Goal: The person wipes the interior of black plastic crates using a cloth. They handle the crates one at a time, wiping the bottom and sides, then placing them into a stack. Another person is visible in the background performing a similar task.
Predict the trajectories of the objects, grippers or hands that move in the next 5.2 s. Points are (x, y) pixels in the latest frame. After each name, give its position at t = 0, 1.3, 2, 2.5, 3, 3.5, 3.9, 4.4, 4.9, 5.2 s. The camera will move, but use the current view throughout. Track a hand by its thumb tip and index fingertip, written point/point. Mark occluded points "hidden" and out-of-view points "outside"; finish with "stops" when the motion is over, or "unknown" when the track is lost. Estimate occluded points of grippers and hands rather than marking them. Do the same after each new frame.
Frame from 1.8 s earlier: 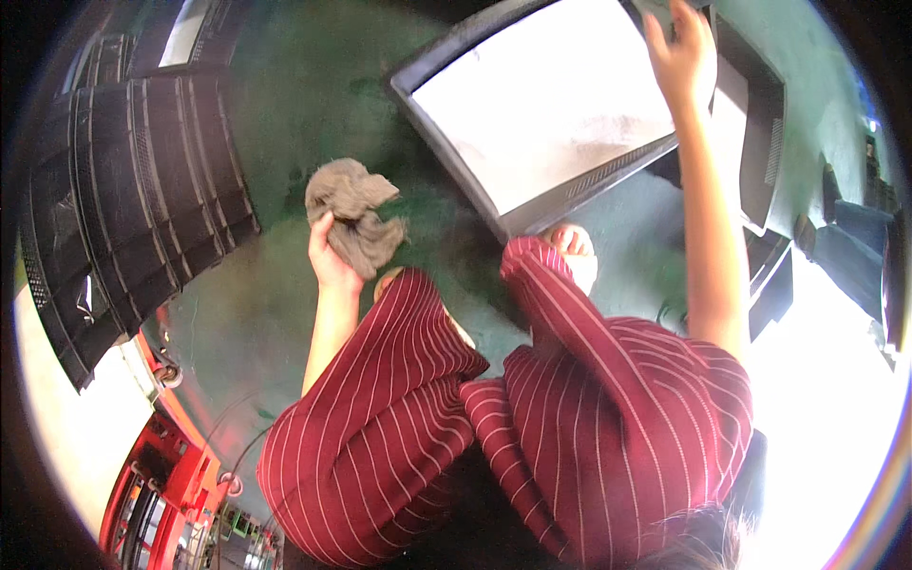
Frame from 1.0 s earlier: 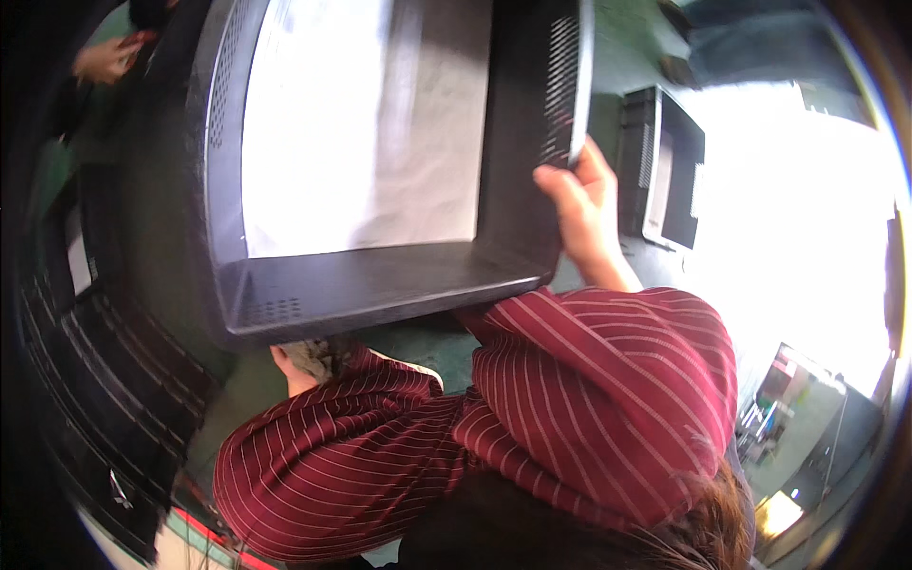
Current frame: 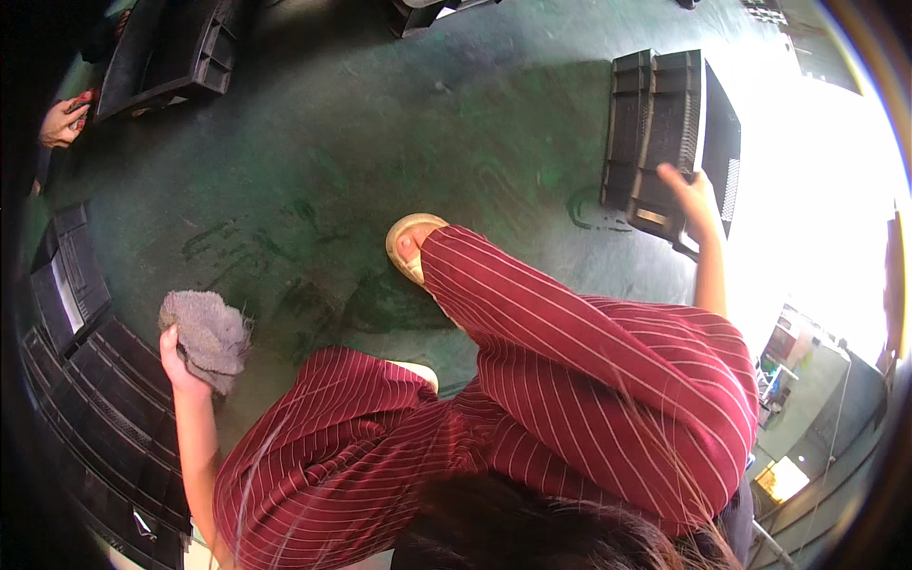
grey cloth: (207, 336) (259, 318) (387, 219) (404, 172) (549, 150) (345, 221) (386, 196) (391, 208) (377, 199) hidden
black crate lined with white paper: (701, 150) (724, 152) stops
black plastic crate: hidden hidden hidden (91, 460) (251, 230) (278, 204) (153, 282) (127, 313) (172, 304) (266, 227)
left hand: (167, 329)/(192, 302) (309, 459)/(302, 347) unknown
right hand: (666, 169)/(682, 165) (413, 161)/(343, 172) (376, 161)/(364, 179) (434, 83)/(404, 117) (691, 125)/(585, 96) (419, 151)/(339, 178) (518, 111)/(413, 133) (453, 103)/(385, 147) (466, 57)/(366, 130) unknown

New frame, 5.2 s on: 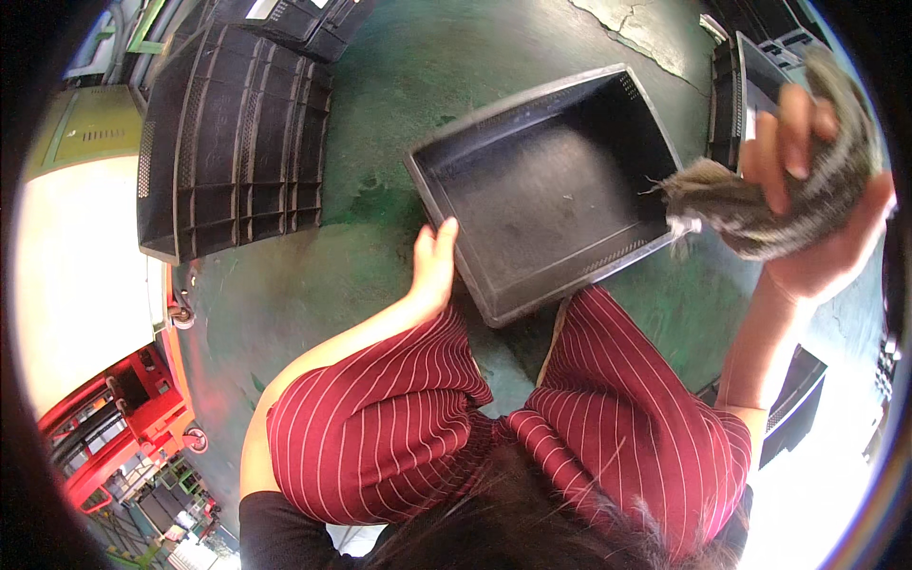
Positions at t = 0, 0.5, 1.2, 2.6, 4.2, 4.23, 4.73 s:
grey cloth: (784, 192) (551, 169) (538, 164) (483, 221) (575, 149) (570, 152) (610, 140)
black plastic crate: (544, 192) (556, 201) (573, 198) (559, 206) (570, 189) (571, 191) (583, 188)
left hand: (450, 222)/(454, 219) (395, 301)/(386, 282) (506, 184)/(473, 161) (468, 146)/(476, 140) (445, 177)/(447, 180) (444, 175)/(446, 179) (461, 161)/(467, 162)

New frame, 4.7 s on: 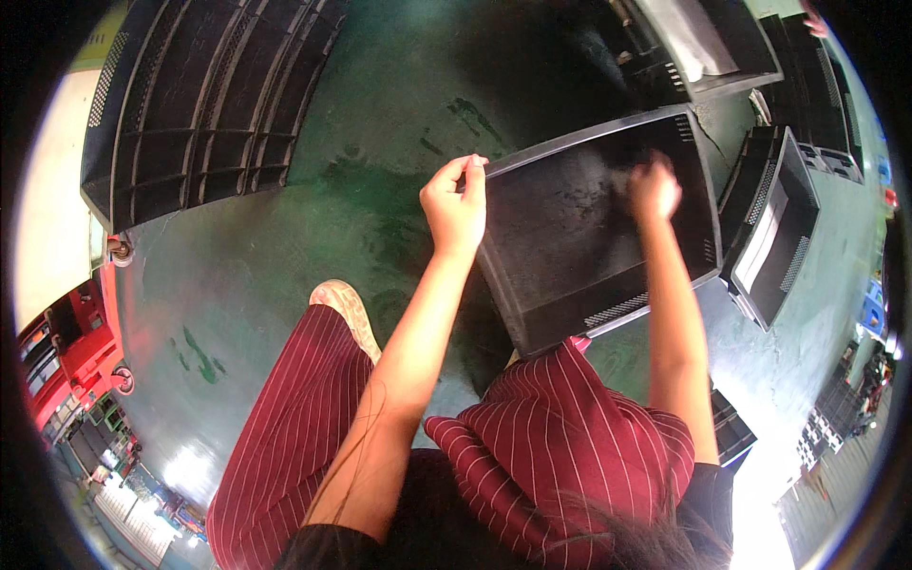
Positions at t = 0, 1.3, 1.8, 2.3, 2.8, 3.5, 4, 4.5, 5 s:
grey cloth: (631, 182) (509, 217) (663, 279) (557, 319) (601, 203) (612, 189) (661, 223) (646, 281) (520, 269)
black plastic crate: (596, 228) (595, 247) (595, 250) stops
left hand: (482, 160)/(486, 162) (478, 152)/(491, 147) (483, 160)/(481, 153) (480, 158)/(479, 150) (477, 156)/(481, 164) (480, 158)/(485, 171) (486, 159)/(483, 173) (482, 156)/(481, 177) (461, 166)/(480, 167)
right hand: (627, 175)/(636, 158) (513, 237)/(510, 229) (666, 276)/(668, 269) (554, 305)/(558, 297) (610, 195)/(611, 192) (627, 198)/(625, 171) (659, 217)/(668, 218) (637, 274)/(653, 269) (514, 259)/(531, 265)

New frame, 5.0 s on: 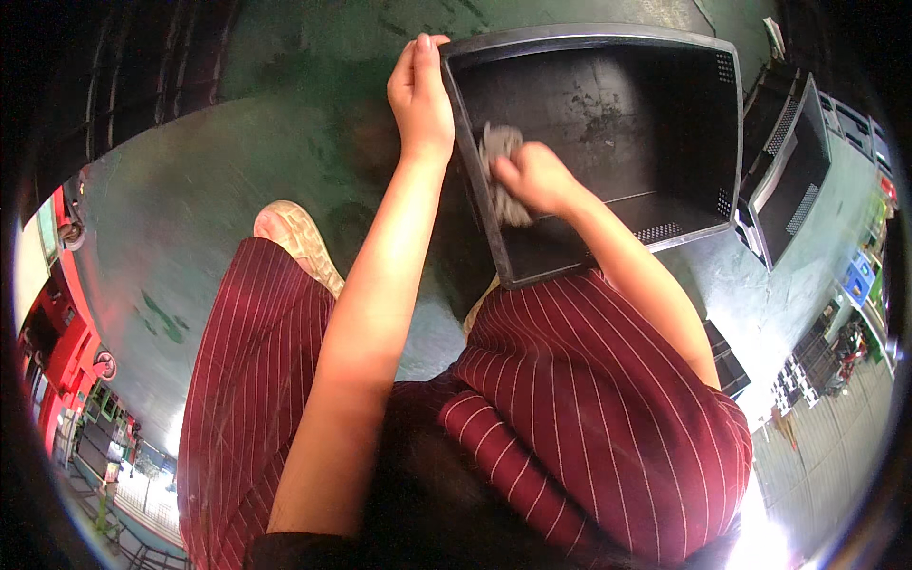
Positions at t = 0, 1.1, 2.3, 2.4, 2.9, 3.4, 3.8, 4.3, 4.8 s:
grey cloth: (502, 171) (663, 69) (671, 87) (684, 80) (507, 73) (614, 78) (565, 71) (516, 71) (669, 255)
black plastic crate: (596, 150) (616, 141) (615, 154) (616, 151) (625, 155) (632, 159) stops
left hand: (422, 39)/(449, 44) (503, 27)/(471, 29) (527, 15)/(478, 43) (530, 21)/(487, 44) (542, 24)/(507, 38) (571, 24)/(530, 32) (558, 17)/(521, 26) (566, 19)/(520, 31) (667, 87)/(592, 56)
right hand: (493, 160)/(514, 167) (676, 79)/(674, 76) (683, 91)/(685, 89) (687, 88)/(686, 92) (521, 70)/(532, 61) (630, 79)/(633, 79) (588, 64)/(596, 62) (515, 79)/(518, 74) (665, 279)/(678, 265)

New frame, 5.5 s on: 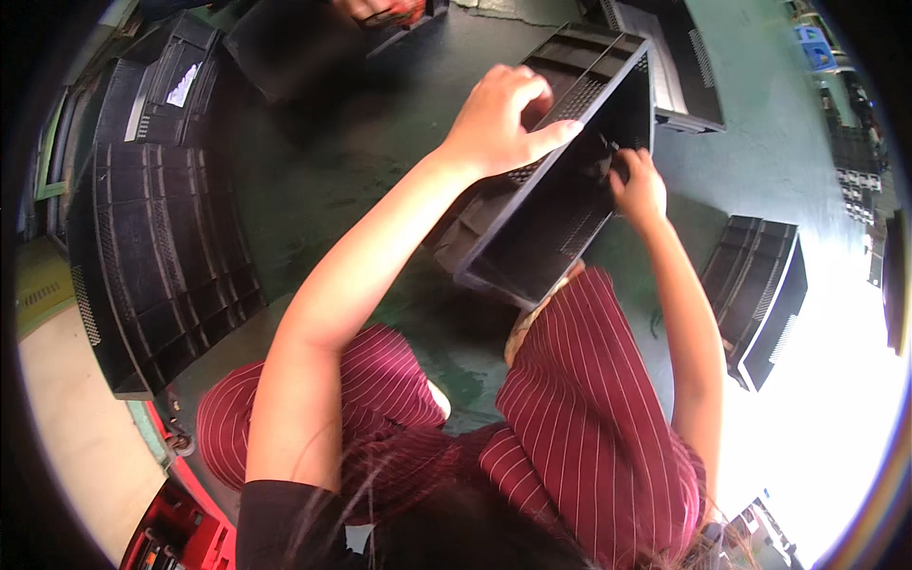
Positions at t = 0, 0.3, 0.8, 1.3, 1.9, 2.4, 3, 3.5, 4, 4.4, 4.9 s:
grey cloth: (613, 164) (625, 187) (517, 267) (586, 245) hidden hidden (482, 283) (552, 189) (582, 148) (635, 174) (555, 45)
black plastic crate: (549, 171) (553, 166) (547, 181) (541, 193) (540, 192) (533, 194) (529, 189) (529, 174) (533, 170) (533, 167) (512, 167)
left hand: (571, 129)/(544, 95) (582, 172)/(600, 103) (575, 161)/(587, 99) (562, 155)/(572, 94) (582, 146)/(570, 105) (573, 146)/(554, 104) (547, 142)/(547, 104) (519, 169)/(539, 96) (516, 176)/(544, 100) (521, 160)/(542, 91) (490, 154)/(484, 97)
right hand: (613, 173)/(620, 155) (582, 173)/(579, 154) (496, 254)/(497, 245) (586, 251)/(595, 245) (474, 251)/(482, 251) (472, 256)/(466, 249) (464, 268)/(453, 271) (523, 87)/(530, 75) (560, 133)/(565, 133) (646, 140)/(652, 151) (544, 76)/(544, 68)

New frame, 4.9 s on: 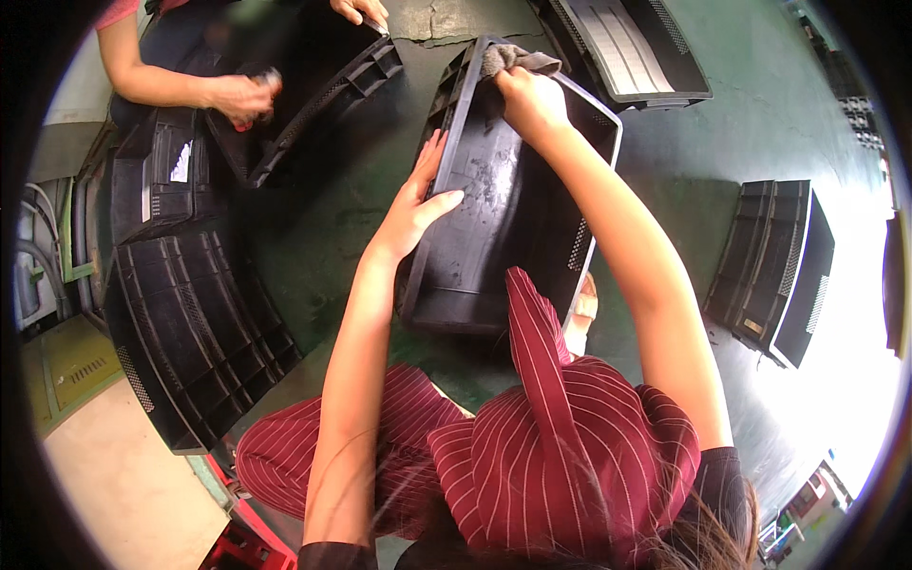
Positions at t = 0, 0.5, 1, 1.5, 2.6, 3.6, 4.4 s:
grey cloth: (516, 61) (608, 153) (447, 287) (261, 364) (230, 378) (253, 372) (244, 394)
black plastic crate: (506, 192) (494, 196) stops
black crate holding paper sheets: (627, 50) (627, 50) (627, 50) (636, 129) stops
white printed paper sheet: (617, 46) (617, 46) (617, 46) (617, 46) (487, 106) (472, 207) (472, 203)
left hand: (465, 196)/(452, 137) (421, 196)/(416, 163) (431, 230)/(448, 215) (143, 397)/(148, 377) (156, 411)/(158, 401) (156, 423)/(158, 385) (159, 441)/(157, 415)
right hand: (512, 96)/(511, 88) (630, 134)/(622, 125) (550, 86)/(560, 63) (616, 160)/(622, 137) (514, 202)/(493, 179) (468, 249)/(470, 196) (553, 216)/(566, 210)

